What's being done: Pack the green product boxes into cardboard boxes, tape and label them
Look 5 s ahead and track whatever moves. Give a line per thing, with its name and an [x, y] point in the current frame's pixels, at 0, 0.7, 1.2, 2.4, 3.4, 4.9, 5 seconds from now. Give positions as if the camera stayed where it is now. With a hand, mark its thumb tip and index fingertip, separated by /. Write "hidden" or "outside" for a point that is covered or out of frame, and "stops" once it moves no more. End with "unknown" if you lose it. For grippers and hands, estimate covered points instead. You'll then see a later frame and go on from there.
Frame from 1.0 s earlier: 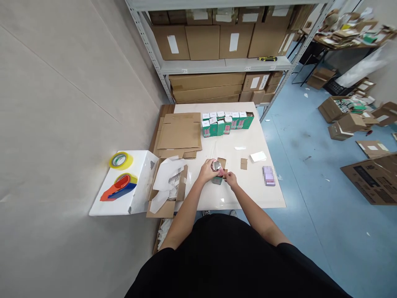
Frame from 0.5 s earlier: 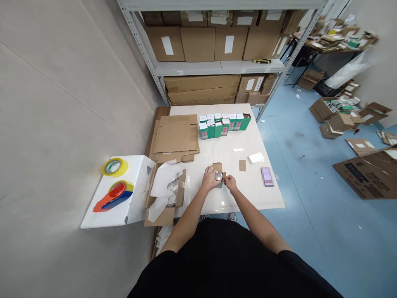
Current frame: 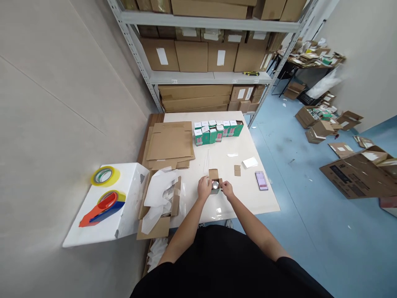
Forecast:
small green product box with white lid: [215, 185] [214, 185] [214, 186] [215, 185] [205, 167] stops
left hand: [210, 181]/[209, 178] [212, 183]/[211, 175] [212, 191]/[214, 183] [212, 190]/[214, 181] [202, 169]/[201, 159] [73, 285]/[67, 274] [60, 291]/[52, 282]

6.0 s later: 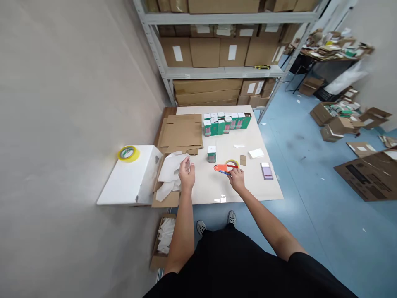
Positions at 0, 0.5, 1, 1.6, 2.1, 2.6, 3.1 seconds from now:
small green product box with white lid: [212, 154] [212, 154] [212, 154] [212, 154] [213, 154] [211, 152] [202, 151]
orange and blue tape dispenser: [226, 168] [260, 185] [265, 188] stops
left hand: [191, 164]/[189, 158] [219, 163]/[217, 157] [224, 159]/[223, 153] [198, 166]/[194, 159] [193, 161]/[189, 155] [191, 146]/[189, 140] [177, 148]/[174, 141]
right hand: [228, 175]/[227, 174] [260, 189]/[259, 187] [255, 177]/[254, 173] [223, 157]/[222, 151] [215, 155]/[214, 148] [211, 146]/[211, 139] [197, 145]/[197, 139]

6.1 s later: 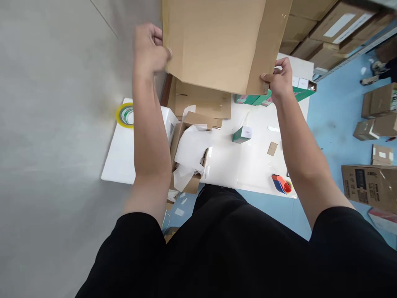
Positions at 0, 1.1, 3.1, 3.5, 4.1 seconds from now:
brown cardboard shipping box: [223, 43] [291, 160] [280, 173] [262, 176] [267, 179]
left hand: [171, 53]/[167, 42] [292, 175]/[288, 176] unknown
right hand: [259, 71]/[272, 68] [277, 191]/[280, 184] [333, 192]/[330, 185] [299, 178]/[293, 165] [311, 190]/[295, 175]

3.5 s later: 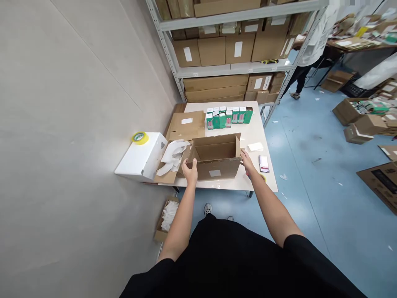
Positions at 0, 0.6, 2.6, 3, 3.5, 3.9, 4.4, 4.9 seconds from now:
orange and blue tape dispenser: [262, 178] [262, 178] [262, 178] [262, 178] [262, 178] [255, 175] [254, 177] [260, 154]
left hand: [193, 159]/[187, 158] [197, 159]/[196, 157] [208, 159]/[205, 150] [212, 161]/[204, 150] [213, 159]/[204, 148] stops
right hand: [240, 152]/[240, 148] [240, 152]/[235, 150] [231, 156]/[238, 149] [232, 157]/[235, 150] [242, 155]/[249, 146] [260, 167]/[262, 165] [252, 178]/[254, 178] [257, 158]/[258, 157]

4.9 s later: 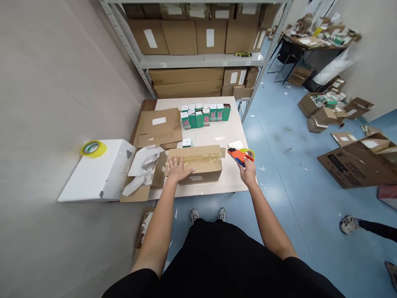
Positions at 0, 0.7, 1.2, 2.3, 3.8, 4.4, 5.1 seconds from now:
orange and blue tape dispenser: [241, 156] [203, 159] [203, 159] [195, 148] [190, 159] [204, 156] [250, 152]
brown cardboard shipping box: [195, 163] [193, 167] [192, 167] [191, 170] [191, 170] [194, 168] [195, 165]
left hand: [194, 169]/[180, 156] [189, 164]/[180, 149] [182, 155]/[185, 156] [165, 157]/[164, 162] unknown
right hand: [239, 163]/[239, 161] [199, 168]/[198, 163] [199, 167]/[198, 163] [196, 150]/[196, 146] [188, 156]/[192, 154] [198, 154]/[207, 154] [247, 151]/[255, 151]

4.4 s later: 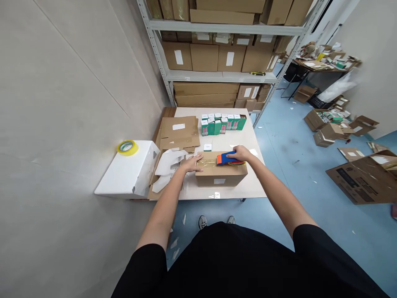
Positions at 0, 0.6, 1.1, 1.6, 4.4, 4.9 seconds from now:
orange and blue tape dispenser: [230, 158] [274, 157] [251, 171] [261, 181] [260, 186] [260, 186]
brown cardboard shipping box: [220, 169] [221, 166] [220, 166] [222, 164] [233, 160] [234, 166]
left hand: [202, 172]/[204, 157] [203, 171]/[202, 157] [202, 170]/[201, 156] [202, 171]/[201, 156] [220, 172]/[210, 159] [218, 162]/[215, 156]
right hand: [226, 156]/[234, 156] [270, 156]/[277, 156] [250, 169]/[254, 171] [252, 180]/[252, 182] unknown

